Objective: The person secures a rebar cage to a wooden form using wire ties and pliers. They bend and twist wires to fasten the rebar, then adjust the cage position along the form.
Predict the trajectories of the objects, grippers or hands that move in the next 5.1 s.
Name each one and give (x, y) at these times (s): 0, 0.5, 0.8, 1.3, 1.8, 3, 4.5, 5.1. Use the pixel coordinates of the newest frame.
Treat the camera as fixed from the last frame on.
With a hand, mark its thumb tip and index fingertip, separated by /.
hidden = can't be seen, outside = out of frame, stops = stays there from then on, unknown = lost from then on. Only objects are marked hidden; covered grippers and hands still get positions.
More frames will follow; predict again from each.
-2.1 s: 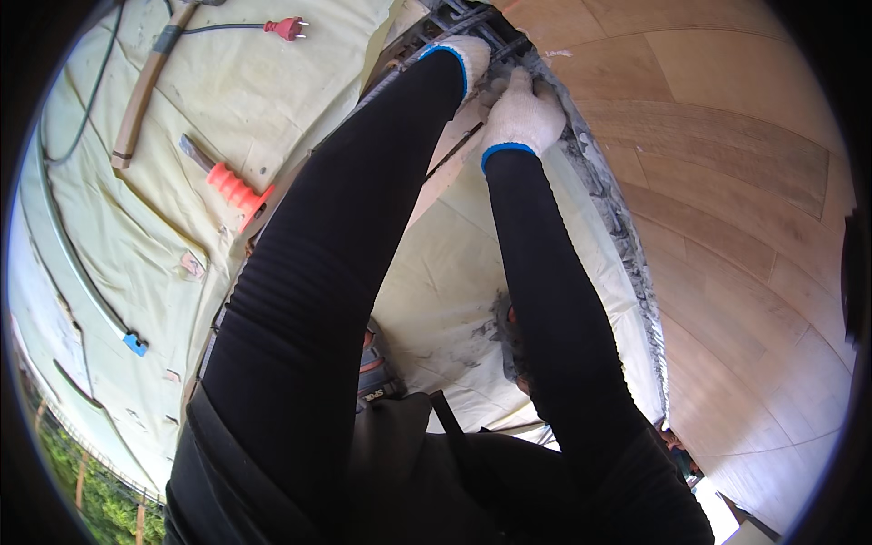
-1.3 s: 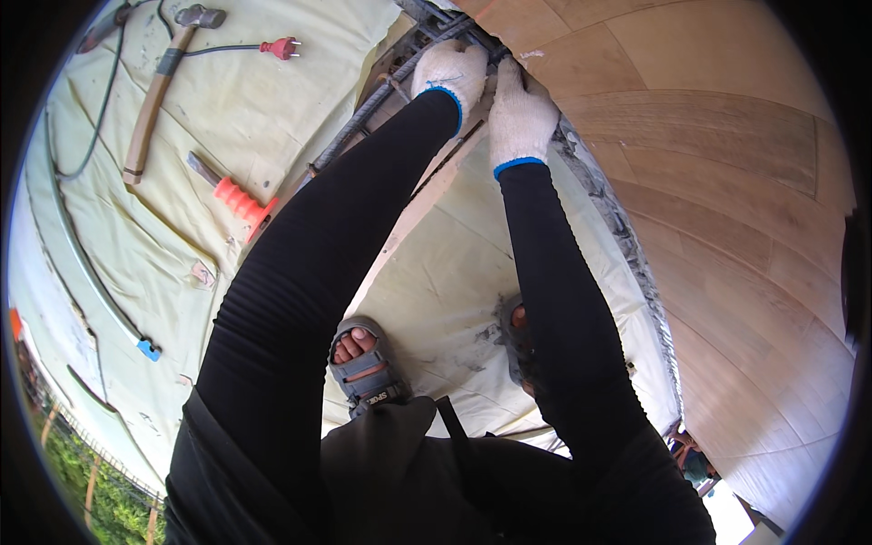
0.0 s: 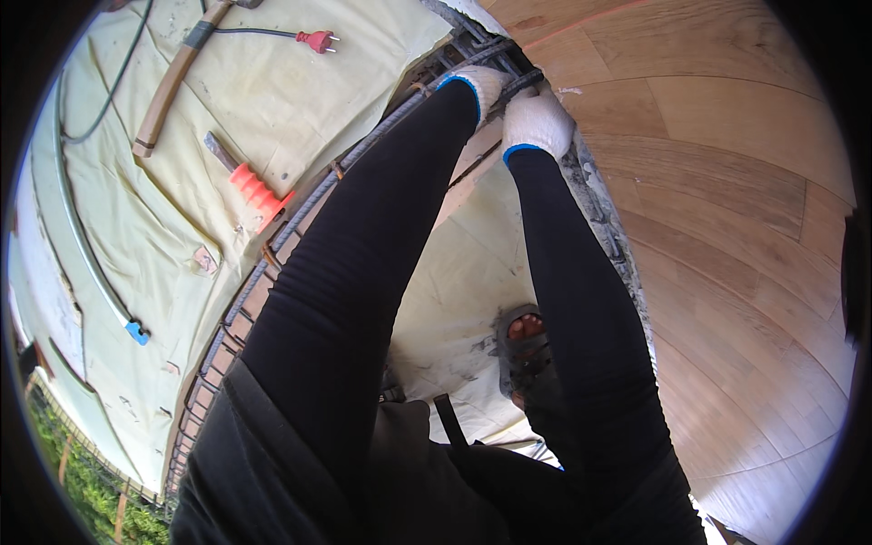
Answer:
left hand: (490, 99)/(500, 89) (496, 95)/(492, 96) (499, 86)/(494, 90) (507, 80)/(502, 84) (521, 80)/(521, 87) (509, 92)/(509, 91) (498, 91)/(495, 96) (499, 95)/(497, 98)
right hand: (520, 94)/(526, 108) (542, 91)/(540, 94) (537, 85)/(536, 88) (526, 94)/(533, 77) (548, 92)/(540, 89) (546, 68)/(529, 82) (539, 101)/(537, 110) (540, 106)/(533, 107)

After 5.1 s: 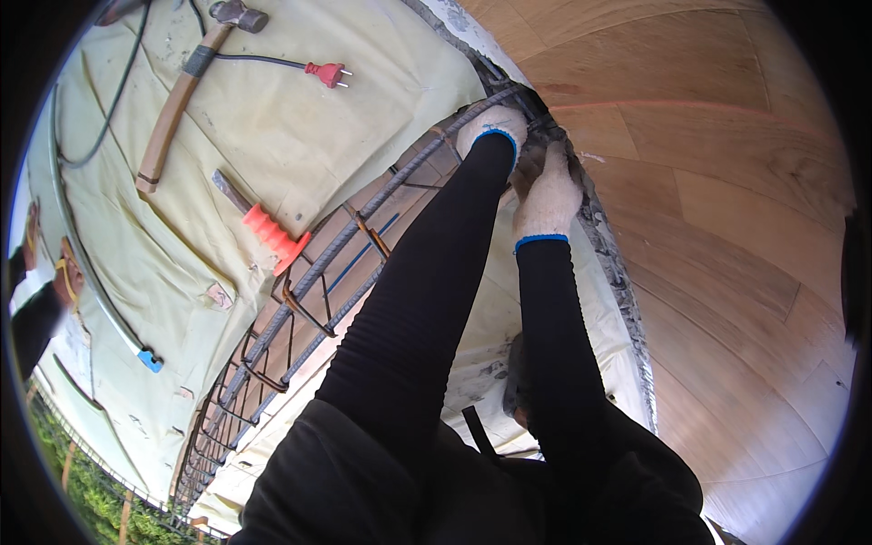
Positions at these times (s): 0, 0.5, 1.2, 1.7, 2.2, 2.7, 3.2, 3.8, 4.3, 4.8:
left hand: (510, 126)/(507, 127) (516, 141)/(514, 145) (504, 126)/(502, 124) (508, 121)/(497, 120) (511, 109)/(503, 108) (526, 122)/(515, 105) (538, 120)/(518, 110) (528, 91)/(525, 104) (533, 125)/(527, 105) (501, 110)/(485, 108)
right hand: (553, 145)/(546, 144) (531, 150)/(519, 150) (555, 154)/(546, 159) (532, 129)/(535, 126) (520, 124)/(522, 108) (525, 113)/(527, 98) (533, 220)/(534, 207) (573, 259)/(584, 253) (556, 316)/(566, 304) (565, 307)/(574, 302)

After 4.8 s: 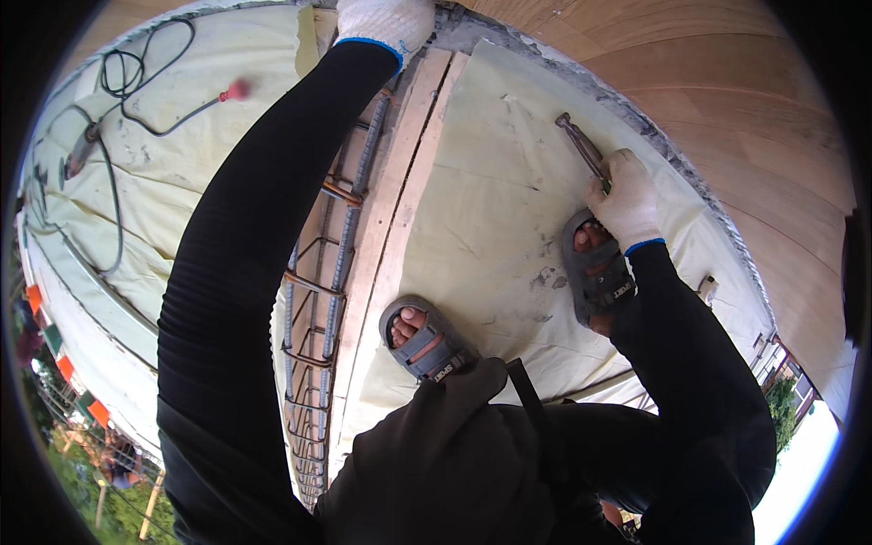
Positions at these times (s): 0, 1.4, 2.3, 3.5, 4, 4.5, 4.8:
green-handled pliers: (589, 154) (371, 56) (331, 45) (381, 62) (355, 65) (383, 43) (367, 49)
left hand: (404, 20)/(394, 29) (315, 21)/(331, 32) (330, 99)/(284, 87) (358, 82)/(377, 117) (359, 124)/(334, 108) (377, 67)/(362, 87) (372, 98)/(329, 98)
right hand: (597, 178)/(605, 169) (387, 83)/(391, 65) (325, 84)/(335, 55) outside/(403, 18) (352, 23)/(347, 40) outside/(390, 3) (366, 1)/(371, 13)

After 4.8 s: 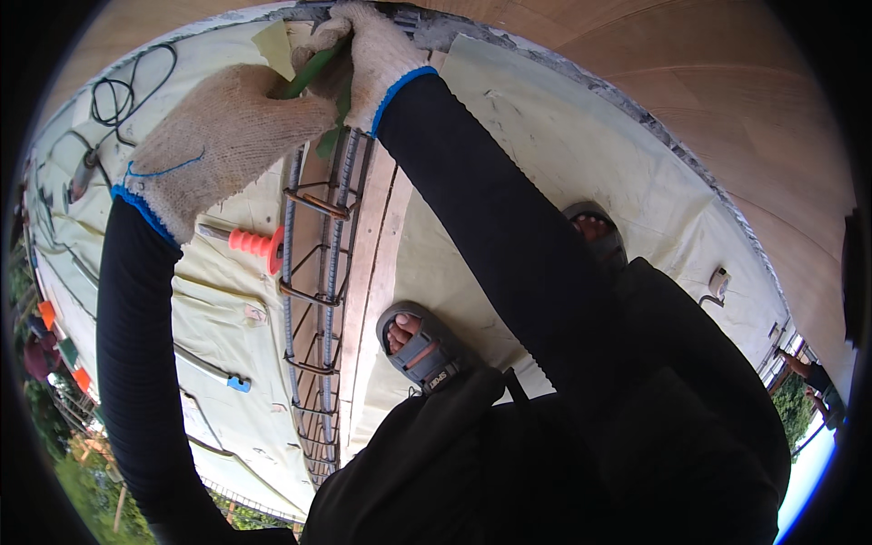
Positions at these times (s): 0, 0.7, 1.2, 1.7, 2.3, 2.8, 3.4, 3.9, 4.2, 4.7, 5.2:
green-handled pliers: (328, 63) (335, 39) (303, 45) (321, 57) (371, 44) (381, 42) (315, 52) (323, 57) (302, 56) (331, 45) (323, 43)
left hand: (334, 115)/(297, 117) (303, 71)/(305, 89) (280, 88)/(256, 55) (306, 116)/(289, 123) (337, 99)/(303, 124) (344, 91)/(326, 107) (302, 94)/(293, 103) (299, 80)/(301, 113) (299, 60)/(283, 103) (277, 40)/(264, 44) (295, 83)/(264, 28)
right hand: (330, 10)/(335, 23) outside (302, 62)/(318, 49) (308, 50)/(313, 61) (371, 71)/(382, 65) (384, 79)/(390, 70) (380, 38)/(372, 37) outside/(337, 6) outside/(338, 6) (355, 8)/(332, 3) (347, 0)/outside

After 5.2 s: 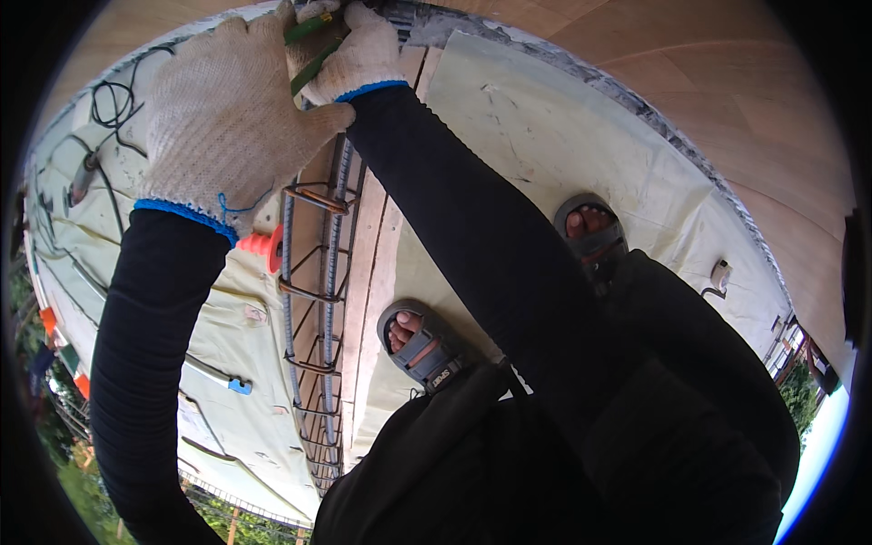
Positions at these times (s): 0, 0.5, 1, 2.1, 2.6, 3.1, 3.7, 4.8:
green-handled pliers: (320, 41) (318, 44) (336, 46) (305, 61) (323, 58) (291, 52) (329, 63) (314, 103)
left hand: (294, 78)/(263, 25) (304, 79)/(300, 27) (330, 75)/(309, 98) (318, 112)/(289, 108) (298, 111)/(307, 116) (276, 98)/(261, 71) (308, 107)/(311, 118) (329, 143)/(301, 136)
right hand: outside outside outside/(356, 3) (296, 51)/(298, 39) (337, 17)/(319, 24) (292, 51)/(308, 30) (336, 16)/(325, 28) (293, 86)/(304, 65)

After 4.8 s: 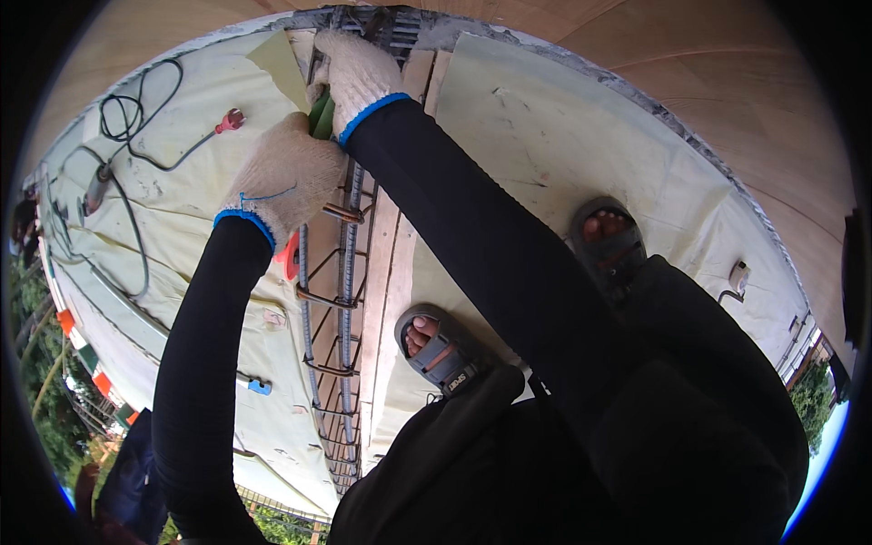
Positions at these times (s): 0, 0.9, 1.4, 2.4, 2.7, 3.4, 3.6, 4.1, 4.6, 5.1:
green-handled pliers: (323, 109) (341, 74) (335, 92) (386, 80) (394, 86) (377, 88) (372, 89) (389, 89) (353, 74) (357, 73)
left hand: (339, 151)/(311, 143) (346, 140)/(306, 134) (361, 143)/(323, 128) (420, 129)/(421, 134) (425, 131)/(421, 154) (360, 36)/(375, 55) (355, 95)/(400, 125) (385, 113)/(402, 149) (284, 118)/(298, 150) (302, 84)/(308, 112)
right hand: (301, 92)/(311, 69) (352, 19)/(342, 38) (344, 75)/(334, 56) (378, 17)/(361, 44) (379, 18)/(376, 28) (374, 0)/(348, 6) (370, 12)/(354, 30) (380, 61)/(363, 66) (365, 52)/(340, 64) (364, 28)/(334, 43)

